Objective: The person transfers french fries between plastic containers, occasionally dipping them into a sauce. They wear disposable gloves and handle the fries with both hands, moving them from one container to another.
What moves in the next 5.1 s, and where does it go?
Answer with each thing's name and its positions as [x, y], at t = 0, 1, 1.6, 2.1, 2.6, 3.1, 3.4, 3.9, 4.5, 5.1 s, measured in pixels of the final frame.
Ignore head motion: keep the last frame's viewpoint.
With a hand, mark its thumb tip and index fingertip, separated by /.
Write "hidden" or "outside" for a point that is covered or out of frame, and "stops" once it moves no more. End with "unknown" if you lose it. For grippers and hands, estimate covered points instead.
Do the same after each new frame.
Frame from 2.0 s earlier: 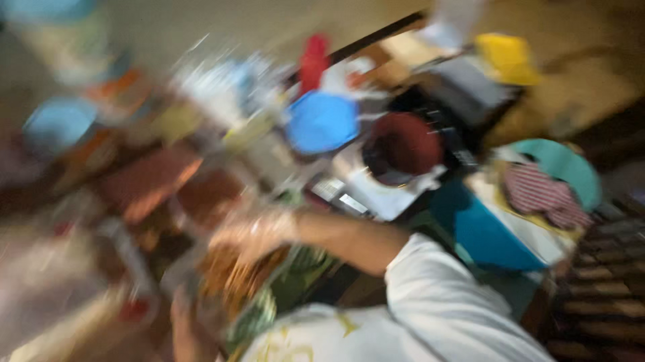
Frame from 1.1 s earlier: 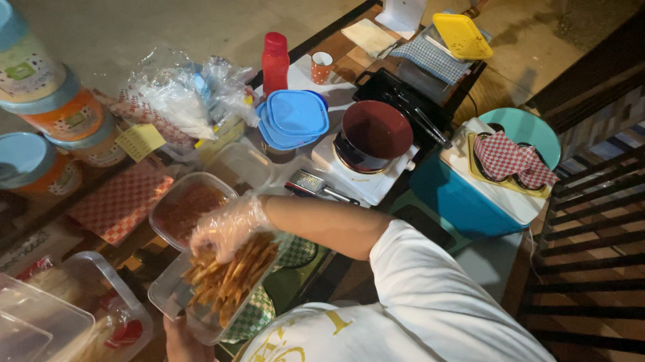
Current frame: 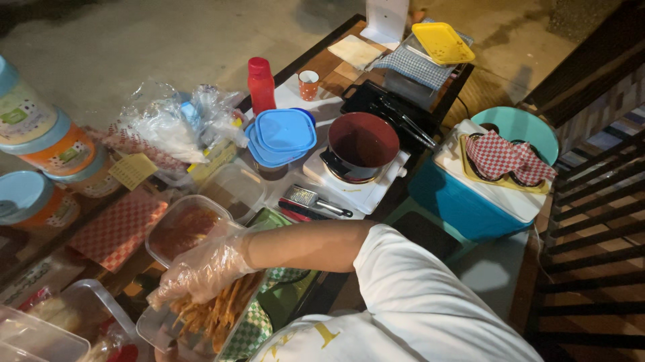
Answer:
clear rectangular container of fries: [200, 314] [193, 288] [193, 293] [190, 303] [197, 300] [206, 291] [212, 278] [211, 275] [205, 313] [194, 287]
left hand: [168, 319]/[180, 314] [164, 349]/[143, 340] [169, 354]/[147, 346] outside/[144, 361] [178, 358]/[151, 351] [187, 344]/[166, 339] [195, 330]/[172, 323] [190, 326]/[167, 320] outside [170, 347]/[140, 335]
right hand: [190, 301]/[157, 310] [177, 294]/[161, 292] [169, 299]/[154, 300] [155, 210]/[143, 208] [172, 323]/[140, 325] [175, 309]/[155, 310] [180, 305]/[155, 307] [153, 322]/[134, 326] [176, 196]/[166, 190] [173, 280]/[147, 288]

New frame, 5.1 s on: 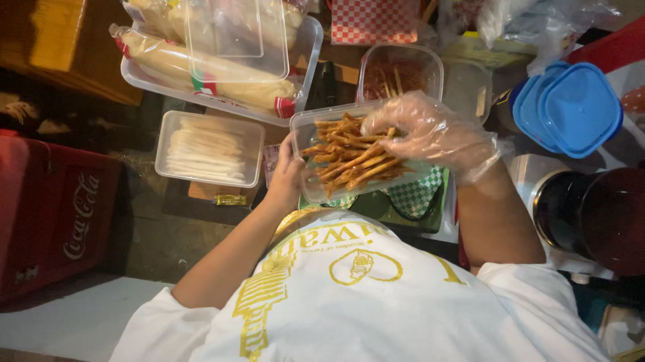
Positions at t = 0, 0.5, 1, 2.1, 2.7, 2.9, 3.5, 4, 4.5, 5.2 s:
left hand: [302, 161]/[298, 130] [300, 160]/[297, 135] [301, 160]/[297, 136] [296, 163]/[292, 136] [295, 162]/[296, 139] [295, 162]/[297, 136] [296, 161]/[296, 137] [295, 163]/[295, 137] [296, 162]/[295, 139] [294, 171]/[292, 146]
right hand: [386, 144]/[369, 126] [381, 164]/[364, 150] [384, 138]/[369, 115] [441, 97]/[440, 101] [380, 163]/[364, 142] [380, 157]/[359, 136] [370, 139]/[365, 127] [369, 143]/[362, 110] [360, 146]/[349, 112] [409, 73]/[419, 40]

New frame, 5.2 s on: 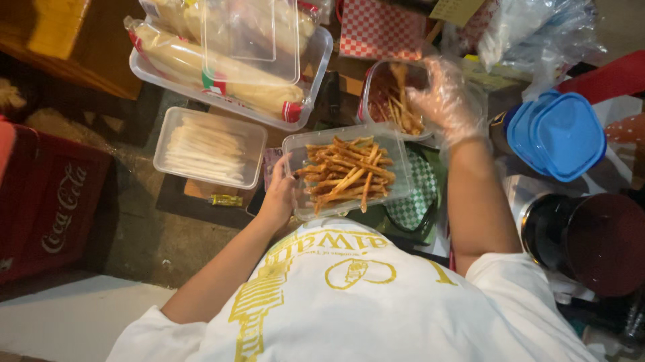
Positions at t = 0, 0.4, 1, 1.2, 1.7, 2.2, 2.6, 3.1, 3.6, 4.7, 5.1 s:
clear rectangular container of fries: [347, 170] [347, 167] [345, 166] [346, 167] [346, 166] [350, 165] [335, 178] [321, 169] [318, 171] [336, 166] [345, 166]
small bunch of golden fries: hidden hidden hidden [354, 146] [359, 127] [381, 107] [395, 105] hidden hidden hidden hidden
left hand: [294, 179]/[293, 155] [294, 177]/[292, 153] [294, 175]/[290, 153] [295, 179]/[291, 154] [293, 178]/[290, 153] [296, 178]/[292, 154] [282, 191]/[280, 164] [268, 189]/[263, 162] [263, 190]/[258, 163] [281, 184]/[277, 154] [290, 178]/[290, 152]
right hand: [411, 91]/[422, 62] [356, 166]/[353, 140] [346, 160]/[344, 139] [348, 154]/[346, 138] [360, 129]/[357, 115] [406, 73]/[403, 66] [446, 75]/[440, 78] [448, 117]/[450, 102] [435, 113]/[452, 93] [418, 114]/[425, 95] [372, 175]/[347, 154]

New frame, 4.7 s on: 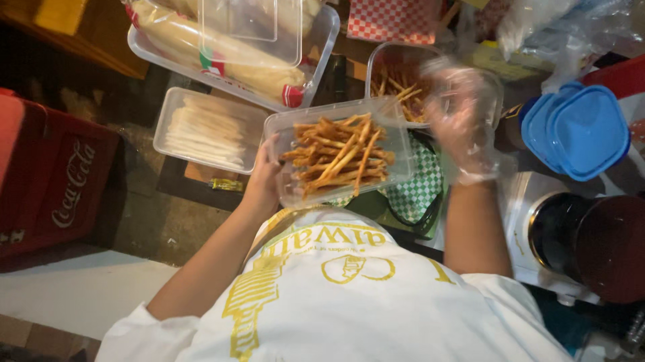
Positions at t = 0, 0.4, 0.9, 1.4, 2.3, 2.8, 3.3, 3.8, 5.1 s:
clear rectangular container of fries: [339, 153] [348, 153] [352, 154] [350, 151] [352, 149] [347, 142] [346, 142] [348, 139] [350, 148]
left hand: [280, 167]/[279, 136] [289, 162]/[291, 135] [291, 162]/[294, 135] [290, 162]/[292, 134] [294, 159]/[293, 129] [291, 155]/[290, 127] [291, 157]/[288, 129] [292, 156]/[291, 130] [294, 161]/[292, 133]
right hand: [428, 103]/[438, 82] [373, 164]/[348, 140] [366, 168]/[355, 143] [391, 144]/[376, 122] [361, 154]/[338, 141] [356, 172]/[349, 154] [359, 168]/[350, 152] [349, 173]/[335, 146] [374, 109]/[371, 91]

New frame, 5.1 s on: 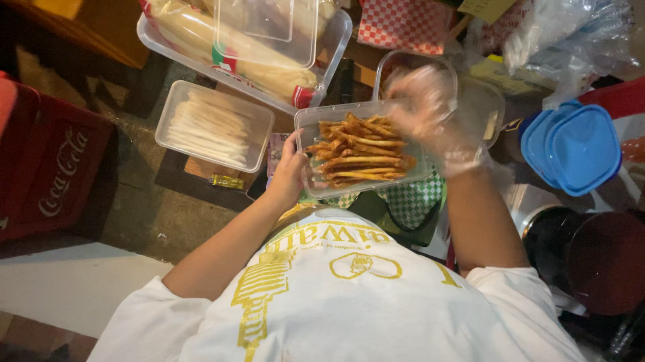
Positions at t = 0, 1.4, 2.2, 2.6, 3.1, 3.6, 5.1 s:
clear rectangular container of fries: [362, 149] [348, 152] [357, 154] [356, 154] [356, 154] [352, 135] [358, 148]
left hand: [305, 158]/[304, 131] [292, 165]/[290, 136] [301, 164]/[299, 131] [298, 164]/[298, 132] [299, 161]/[298, 132] [304, 146]/[317, 117] [301, 159]/[301, 128]
right hand: [392, 111]/[390, 93] [438, 68]/[449, 46] [365, 152]/[366, 119] [369, 152]/[371, 125] [377, 128]/[377, 108] [390, 144]/[387, 114] [378, 153]/[366, 124]

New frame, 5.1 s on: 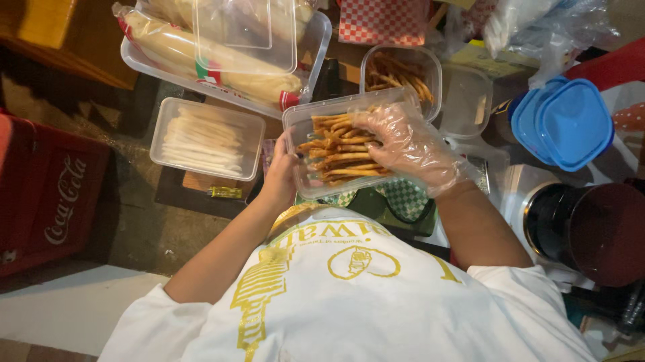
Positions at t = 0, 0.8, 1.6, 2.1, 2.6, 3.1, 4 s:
clear rectangular container of fries: [353, 144] [350, 147] [189, 188] [177, 131] [185, 120] [189, 126] [189, 126]
clear square plastic tub: [401, 82] [401, 82] [396, 86] [422, 91] [380, 128] [372, 146] [411, 104]
left hand: [296, 159]/[294, 128] [296, 160]/[294, 129] [134, 223]/[139, 197] [111, 126]/[135, 122] [130, 110]/[130, 99] [153, 110]/[144, 76] [376, 107]/[375, 93]
right hand: [370, 147]/[355, 119] [374, 132]/[365, 116] [431, 90]/[447, 79] [453, 112]/[454, 110] [413, 152]/[415, 157] [405, 179]/[406, 176] [438, 117]/[440, 119]

